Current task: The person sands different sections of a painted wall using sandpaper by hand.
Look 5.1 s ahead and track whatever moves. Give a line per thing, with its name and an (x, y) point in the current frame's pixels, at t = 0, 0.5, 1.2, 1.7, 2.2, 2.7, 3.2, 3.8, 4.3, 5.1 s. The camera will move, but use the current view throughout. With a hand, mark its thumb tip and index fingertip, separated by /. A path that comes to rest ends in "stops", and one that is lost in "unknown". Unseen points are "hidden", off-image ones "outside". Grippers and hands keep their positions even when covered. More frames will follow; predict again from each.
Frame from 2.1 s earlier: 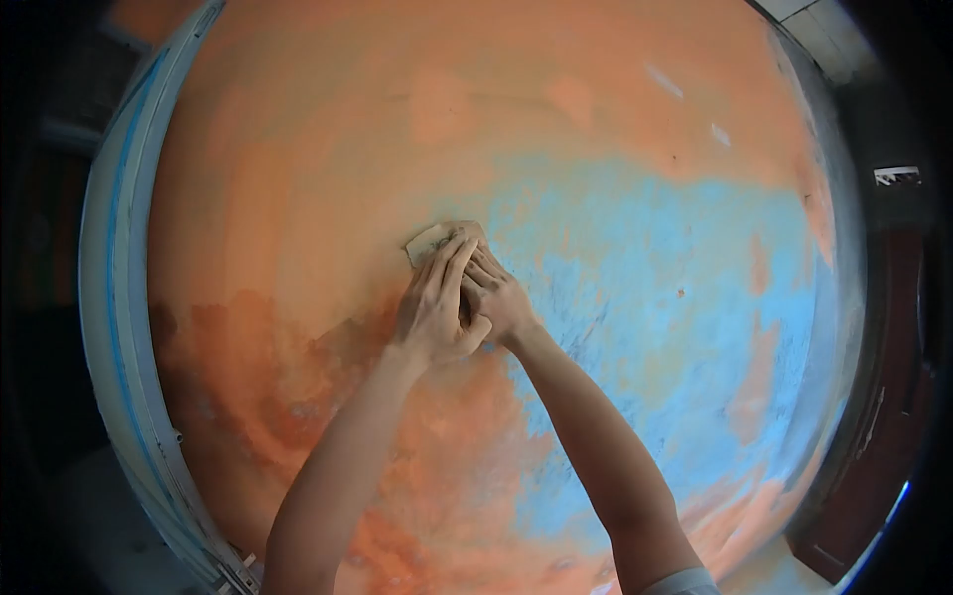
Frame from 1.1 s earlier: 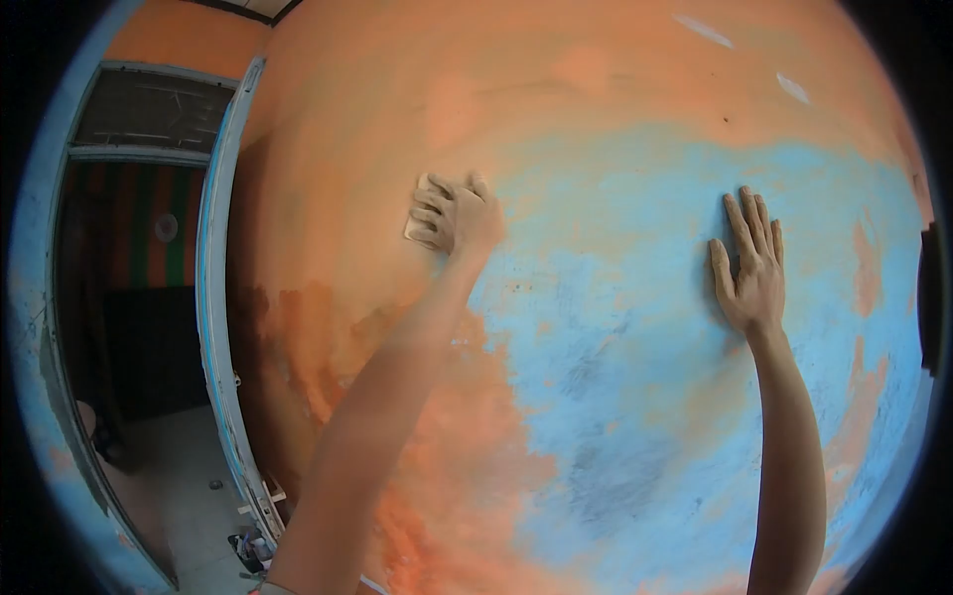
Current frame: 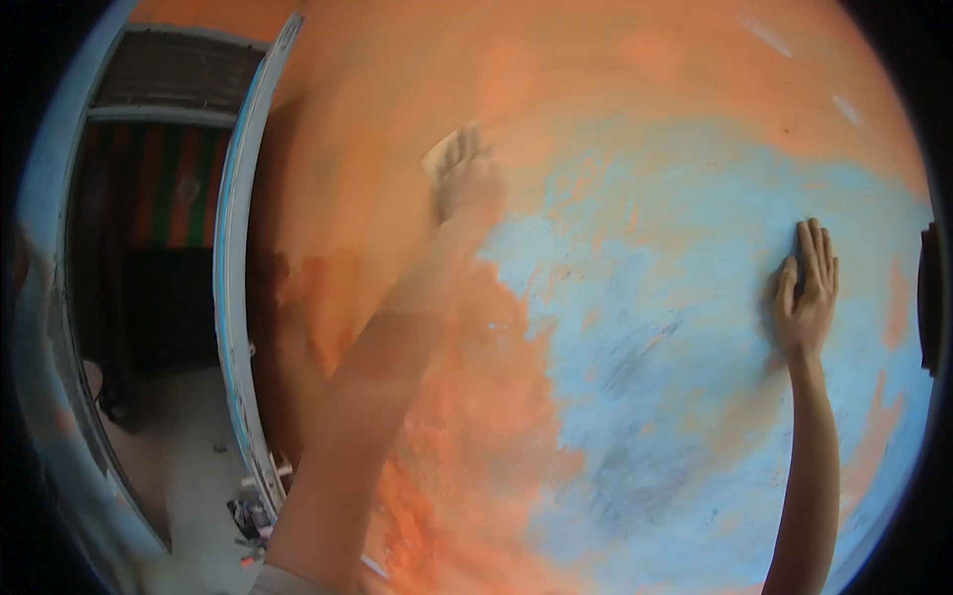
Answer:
tan sandpaper sheet: (453, 155) (452, 155) (587, 182) (491, 159) (459, 161) (558, 198) (584, 220) (434, 178) (448, 184) (422, 191)
left hand: (507, 160)/(492, 132) (515, 164)/(508, 139) (597, 215)/(605, 171) (524, 181)/(526, 145) (513, 185)/(514, 161) (591, 237)/(602, 190) (597, 252)/(616, 208) (478, 185)/(470, 157) (492, 192)/(486, 161) (472, 201)/(473, 176)
right hand: (797, 264)/(803, 226) (802, 262)/(807, 223) (806, 265)/(812, 226) (810, 272)/(818, 235) (813, 280)/(821, 243) (809, 286)/(818, 252) (803, 303)/(812, 266) stops

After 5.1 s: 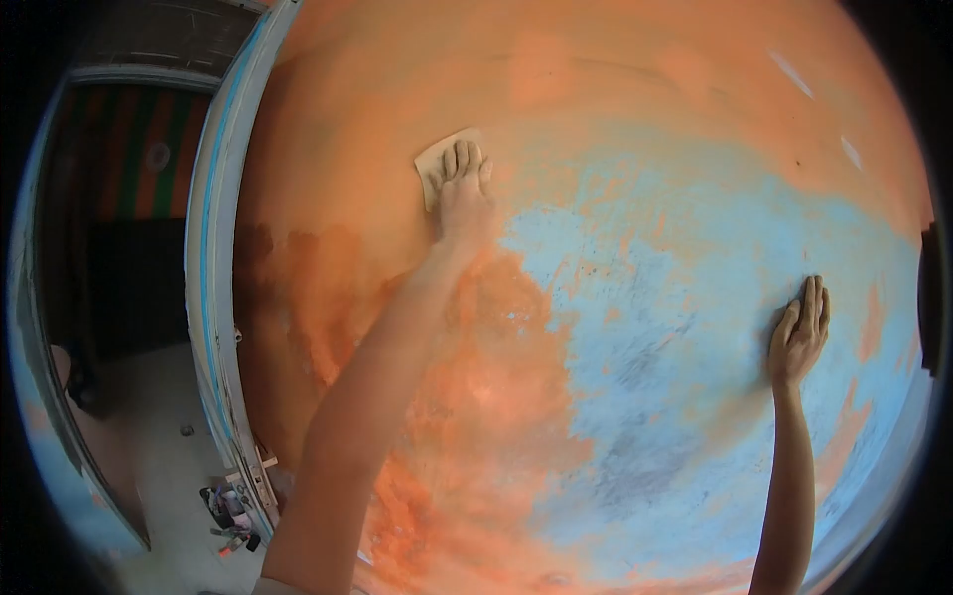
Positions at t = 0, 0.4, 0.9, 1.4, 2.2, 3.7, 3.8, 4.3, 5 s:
tan sandpaper sheet: (450, 165) (447, 164) (443, 171) (499, 188) (467, 151) (667, 245) (630, 191) (531, 141) (547, 182)
left hand: (504, 181)/(506, 156) (486, 178)/(481, 145) (480, 186)/(472, 152) (538, 217)/(543, 178) (513, 159)/(505, 125) (660, 301)/(698, 272) (625, 233)/(657, 204) (567, 169)/(568, 141) (565, 223)/(582, 187)
right hand: (801, 304)/(813, 277) (800, 308)/(810, 281) (795, 310)/(808, 282) (798, 323)/(811, 293) (801, 331)/(811, 299) (799, 329)/(809, 295) (799, 328)/(810, 294) (802, 337)/(813, 303) (798, 351)/(808, 315)

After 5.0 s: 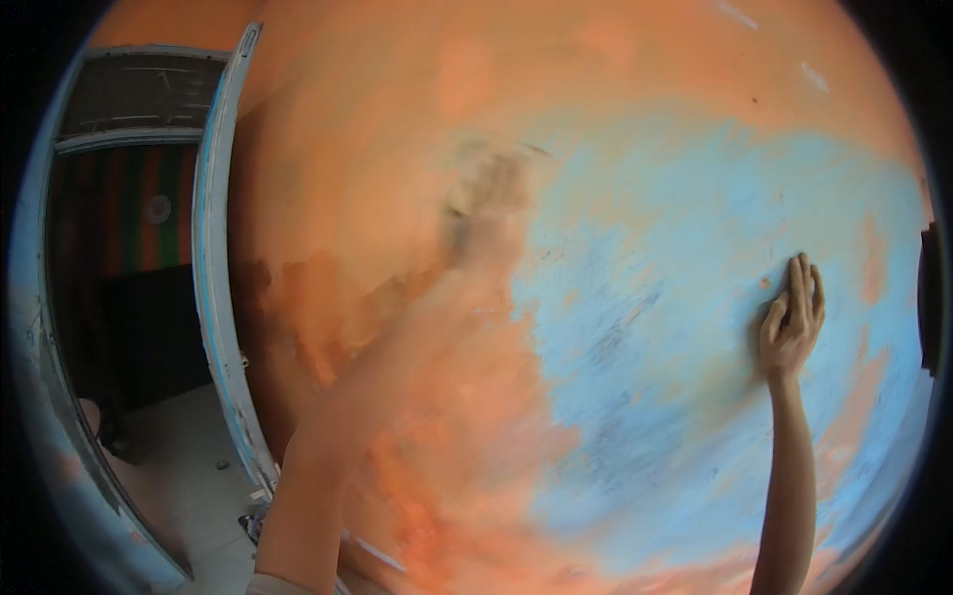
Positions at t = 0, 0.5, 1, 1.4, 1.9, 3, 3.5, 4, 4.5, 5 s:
tan sandpaper sheet: (499, 176) (563, 290) (543, 221) (585, 214) (642, 186) (520, 100) (539, 102) (563, 111) (467, 135) (714, 189)
left hand: (524, 211)/(533, 173) (542, 304)/(564, 271) (534, 268)/(549, 227) (582, 253)/(606, 209) (621, 208)/(640, 179) (550, 114)/(544, 84) (603, 121)/(596, 94) (611, 118)/(606, 88) (485, 145)/(475, 116) (709, 225)/(721, 193)
right hand: (792, 300)/(796, 259) (779, 308)/(782, 269) (796, 294)/(801, 255) (803, 301)/(810, 261) (801, 312)/(808, 278) (788, 331)/(799, 291) (770, 346)/(782, 308) (769, 342)/(782, 304) (772, 342)/(782, 305) (777, 335)/(789, 295)

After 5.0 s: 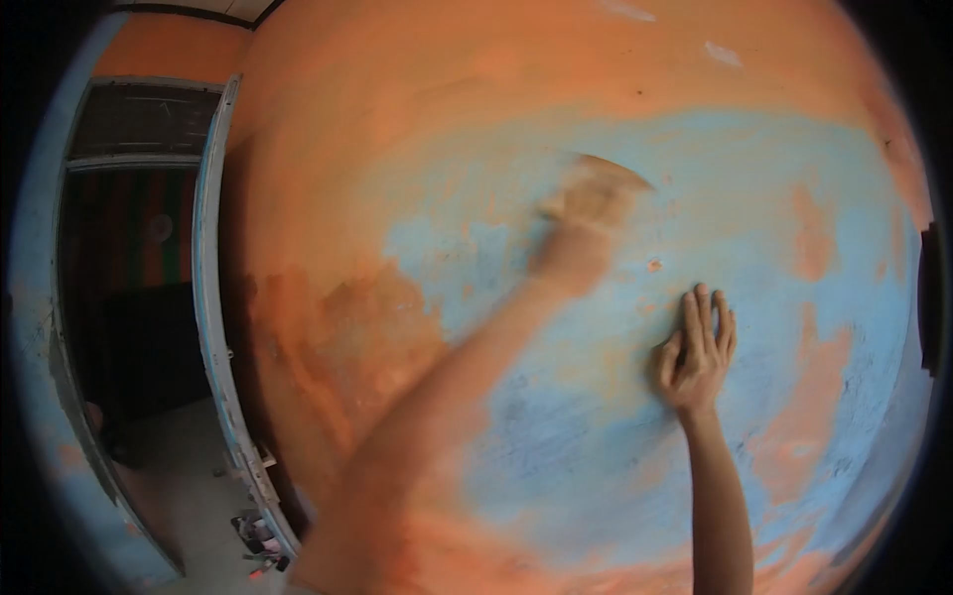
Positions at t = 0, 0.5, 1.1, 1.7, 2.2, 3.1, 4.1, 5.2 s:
tan sandpaper sheet: (602, 190) (548, 230) (444, 173) (483, 201) (482, 173) (459, 209) (489, 282) (468, 428)
left hand: (600, 227)/(611, 193) (554, 270)/(567, 232) (471, 185)/(460, 154) (494, 230)/(491, 198) (505, 193)/(497, 162) (472, 236)/(467, 199) (500, 319)/(506, 282) (456, 452)/(458, 430)
right hand: (686, 335)/(694, 289) (692, 340)/(698, 298) (698, 346)/(705, 305) (696, 349)/(703, 306) (698, 344)/(704, 303) (702, 353)/(710, 311) (702, 353)/(708, 311) (458, 453)/(474, 416)

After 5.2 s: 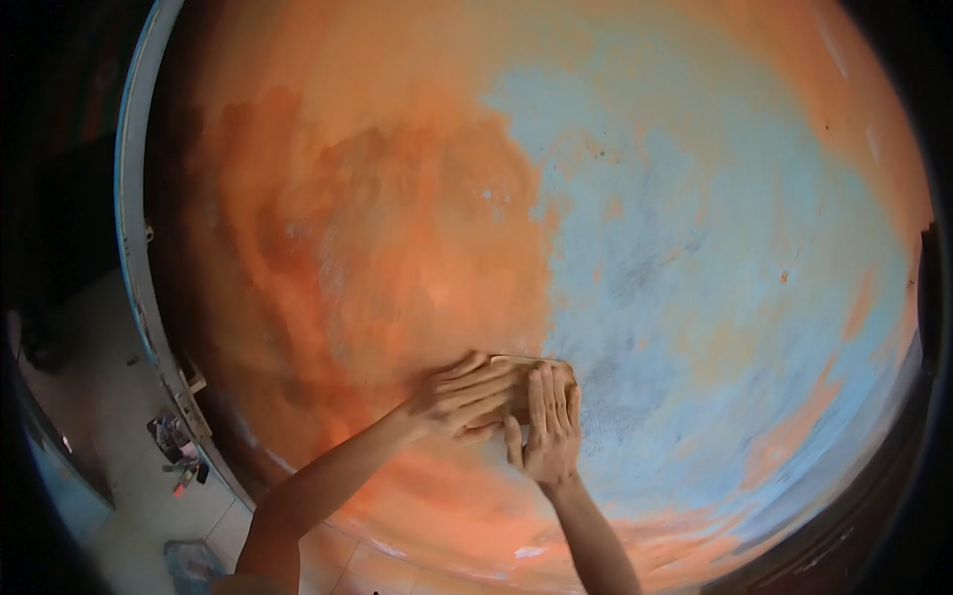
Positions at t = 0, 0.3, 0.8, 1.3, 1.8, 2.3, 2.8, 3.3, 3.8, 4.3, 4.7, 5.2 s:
tan sandpaper sheet: (524, 387) (590, 341) (577, 373) (551, 414) (544, 419) (587, 358) (538, 419) (496, 461) (512, 440) (551, 458) (498, 481) (549, 496)
left hand: (501, 415)/(508, 388) (472, 388)/(453, 344) (458, 375)/(422, 328) stops
right hand: (506, 418)/(536, 374) (533, 341)/(598, 317) (540, 379)/(579, 361) (516, 410)/(539, 395) (509, 415)/(526, 398) (541, 365)/(565, 345) (504, 421)/(519, 405) (477, 453)/(485, 442) (484, 439)/(494, 423) (526, 459)/(539, 445) (487, 484)/(492, 475) (509, 489)/(524, 482)

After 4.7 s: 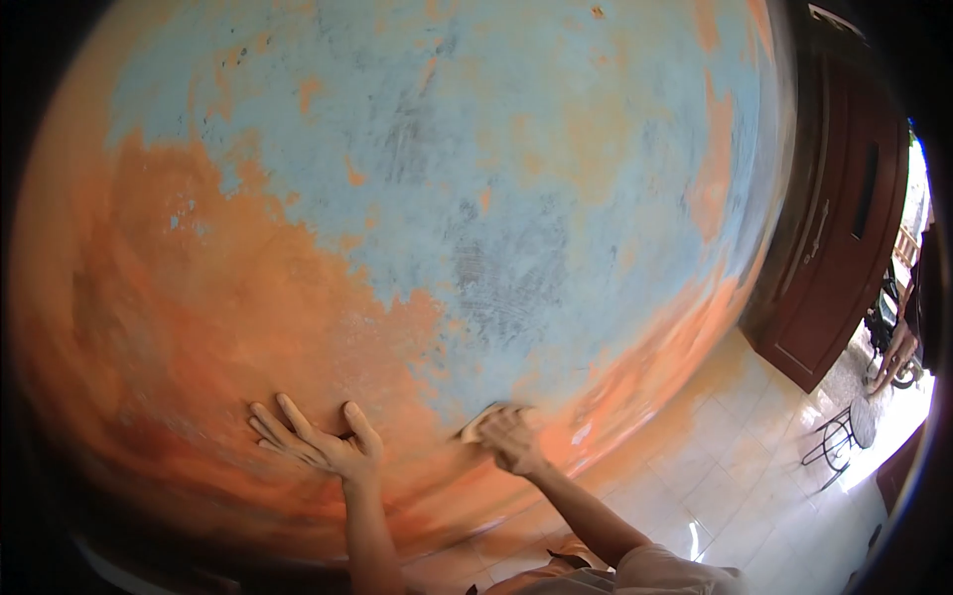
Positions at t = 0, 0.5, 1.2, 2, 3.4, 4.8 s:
tan sandpaper sheet: (497, 425) (553, 392) (498, 430) (481, 446) (552, 385) (574, 382)
right hand: (492, 436)/(486, 426) (514, 417)/(520, 401) (484, 444)/(483, 441) (466, 462)/(466, 457) (540, 402)/(542, 389) (581, 387)/(582, 363)

